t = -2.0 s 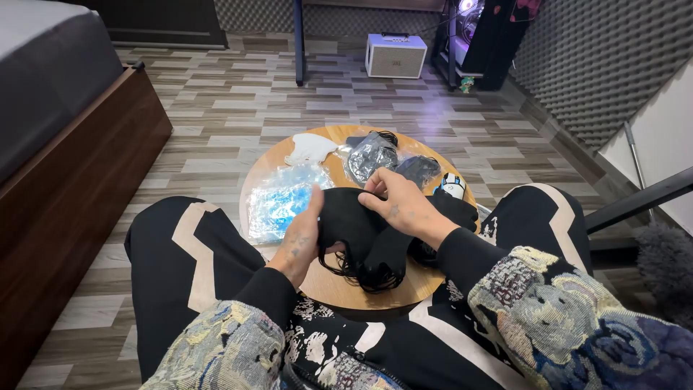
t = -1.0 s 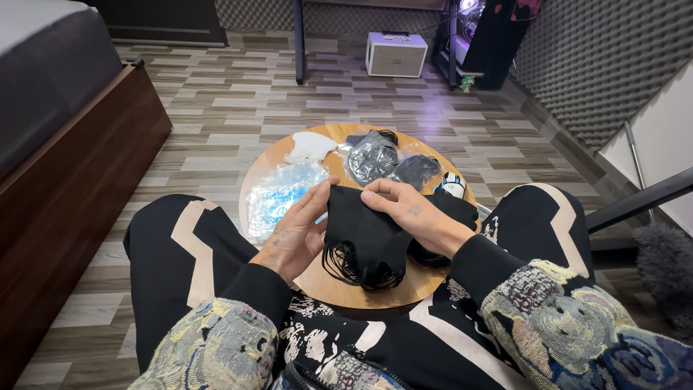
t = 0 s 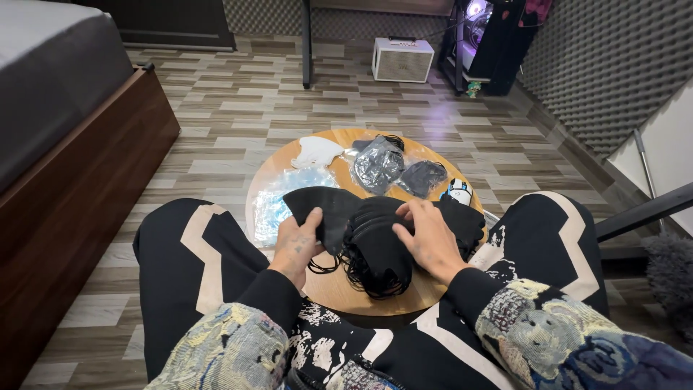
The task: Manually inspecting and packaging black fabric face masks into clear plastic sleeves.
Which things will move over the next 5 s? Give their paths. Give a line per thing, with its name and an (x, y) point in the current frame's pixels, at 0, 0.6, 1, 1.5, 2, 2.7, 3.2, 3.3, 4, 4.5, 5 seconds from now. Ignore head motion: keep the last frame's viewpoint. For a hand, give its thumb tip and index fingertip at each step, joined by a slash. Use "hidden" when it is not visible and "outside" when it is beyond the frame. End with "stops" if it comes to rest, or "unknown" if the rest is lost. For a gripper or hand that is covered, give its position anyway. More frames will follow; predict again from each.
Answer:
stack of black face masks: (325, 214) (330, 219) (333, 219) (329, 216) (335, 205) (357, 226) (364, 230) (364, 229) (365, 224) (329, 216) (334, 219)
black fabric face mask: hidden (389, 211) (393, 213) (419, 187) (365, 235) (363, 228) hidden hidden hidden hidden hidden
left hand: (322, 200)/(320, 213) (330, 207)/(326, 214) (331, 211)/(327, 218) (329, 202)/(327, 213) (341, 213)/(343, 218) (350, 198)/(355, 211) (333, 194)/(343, 191) (326, 189)/(341, 187) (325, 186)/(346, 185) (328, 210)/(328, 224) (333, 208)/(332, 221)
right hand: (395, 229)/(399, 216) (399, 227)/(411, 212) (405, 216)/(412, 209) (440, 169)/(443, 167) (374, 211)/(379, 211) (369, 201)/(372, 196) (379, 201)/(370, 209) (380, 202)/(370, 208) (379, 194)/(373, 206) (392, 210)/(392, 207) (392, 230)/(400, 208)

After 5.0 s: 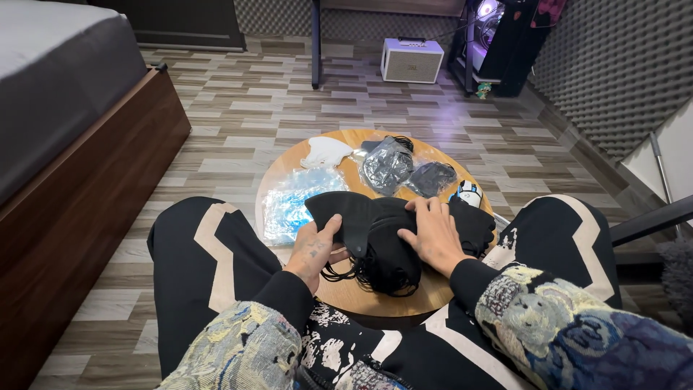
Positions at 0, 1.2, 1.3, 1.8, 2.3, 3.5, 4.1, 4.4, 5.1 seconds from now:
stack of black face masks: (344, 219) (342, 210) (338, 203) (361, 219) (368, 222) (344, 219) (349, 220) (350, 220) (355, 221)
black fabric face mask: (396, 213) (405, 206) (382, 224) (368, 223) (372, 225) hidden hidden hidden hidden
black fabric face mask: hidden hidden hidden hidden hidden hidden (397, 214) (405, 218) (368, 225)
left hand: (345, 208)/(343, 222) (346, 202)/(347, 213) (347, 206)/(350, 215) (345, 192)/(366, 214) (357, 192)/(362, 204) (342, 209)/(343, 220) (347, 210)/(344, 221) (347, 209)/(344, 221) (362, 214)/(361, 220)
right hand: (402, 232)/(410, 210) (421, 166)/(415, 164) (391, 191)/(385, 188) (379, 195)/(383, 195) (383, 190)/(378, 198) (398, 231)/(403, 213) (404, 223)/(411, 208) (410, 202)/(415, 198) (368, 202)/(375, 198)

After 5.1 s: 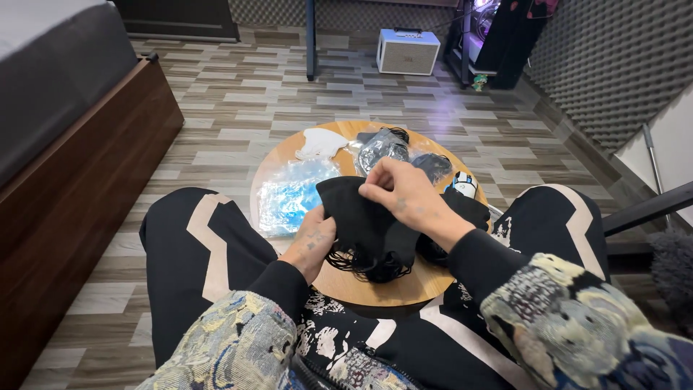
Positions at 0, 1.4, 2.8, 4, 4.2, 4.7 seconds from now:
stack of black face masks: (349, 210) (370, 215) (341, 209) (337, 205) (348, 203) (362, 217)
black fabric face mask: hidden hidden (395, 206) (435, 187) (404, 235) (374, 220)
left hand: (356, 203)/(355, 209) (340, 175)/(351, 185) (334, 201)/(334, 212) (331, 193)/(335, 206) (346, 193)/(348, 207) (344, 187)/(358, 208)
right hand: (362, 191)/(369, 188) (380, 187)/(374, 196) (401, 210)/(405, 200) (453, 163)/(453, 156) (406, 209)/(402, 209) (377, 199)/(386, 196)

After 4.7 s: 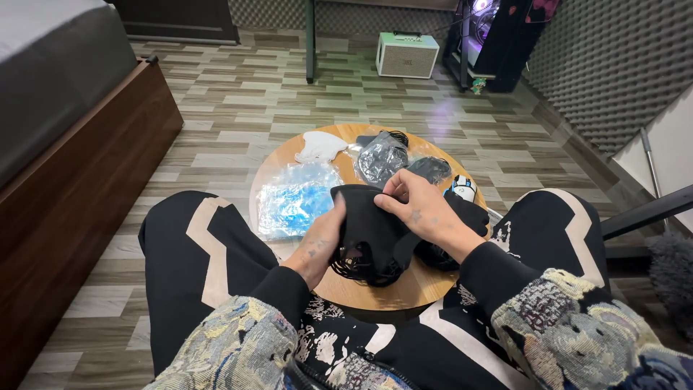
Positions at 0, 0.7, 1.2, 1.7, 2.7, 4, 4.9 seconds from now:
stack of black face masks: (363, 220) (371, 227) (367, 221) (341, 210) (341, 210) (367, 221) (363, 218)
black fabric face mask: hidden hidden hidden (393, 209) (419, 191) (370, 222) hidden
left hand: (345, 191)/(359, 211) (345, 194)/(348, 187) (375, 208)/(374, 218) (341, 201)/(338, 214) (340, 201)/(336, 211) (347, 182)/(357, 188) (370, 208)/(367, 219)
right hand: (377, 203)/(386, 199) (389, 204)/(382, 214) (377, 186)/(373, 199) (395, 220)/(404, 197) (435, 167)/(435, 162) (380, 188)/(377, 195) (372, 181)/(370, 196)

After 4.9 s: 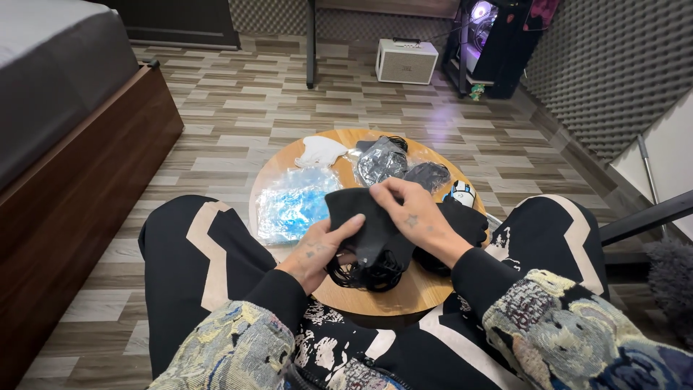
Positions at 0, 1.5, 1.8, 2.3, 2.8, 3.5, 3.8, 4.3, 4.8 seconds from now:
stack of black face masks: (364, 222) (340, 205) (356, 219) (367, 227) (369, 227) (358, 220) (345, 215) stops
black fabric face mask: hidden (380, 244) (368, 229) (371, 230) hidden hidden hidden hidden hidden
black fabric face mask: hidden hidden hidden hidden hidden hidden hidden (399, 215) (437, 222)
left hand: (371, 212)/(368, 224) (345, 204)/(342, 212) (365, 221)/(362, 224) (361, 202)/(366, 208) (341, 192)/(345, 184) (358, 212)/(354, 221) (344, 205)/(340, 214) (346, 208)/(340, 217) (342, 204)/(338, 213)
right hand: (373, 186)/(370, 200) (381, 216)/(380, 209) (368, 203)/(380, 197) (374, 194)/(380, 189) (382, 197)/(377, 206) (385, 184)/(380, 199) (392, 231)/(398, 211) (403, 218)/(412, 204) (443, 196)/(445, 193)

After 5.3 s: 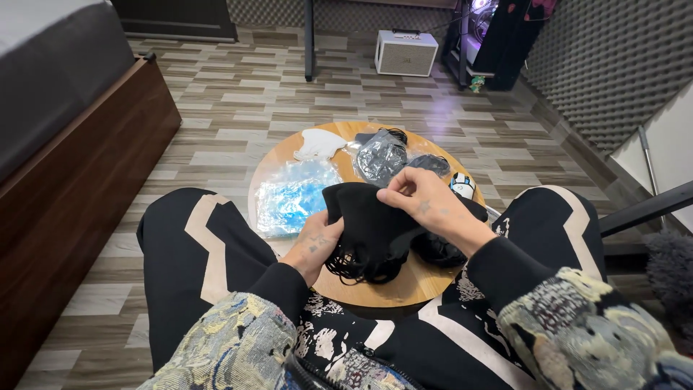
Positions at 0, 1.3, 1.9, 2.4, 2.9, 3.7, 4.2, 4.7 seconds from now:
stack of black face masks: (353, 214) (364, 223) (346, 212) (342, 210) (344, 211) (339, 200) (355, 212) (363, 216)
black fabric face mask: hidden hidden hidden (393, 207) (399, 204) (369, 226) (368, 213) (371, 219)
left hand: (363, 207)/(359, 217) (333, 184)/(341, 184) (345, 198)/(339, 211) (343, 199)/(337, 209) (343, 201)/(339, 212) (351, 193)/(348, 207) (357, 193)/(358, 204) (359, 192)/(363, 204)
right hand: (380, 198)/(389, 198) (377, 196)/(373, 213) (388, 188)/(389, 197) (398, 221)/(407, 198) (410, 204)/(414, 194) (373, 208)/(374, 200) (374, 190)/(383, 189) (375, 183)/(372, 190)

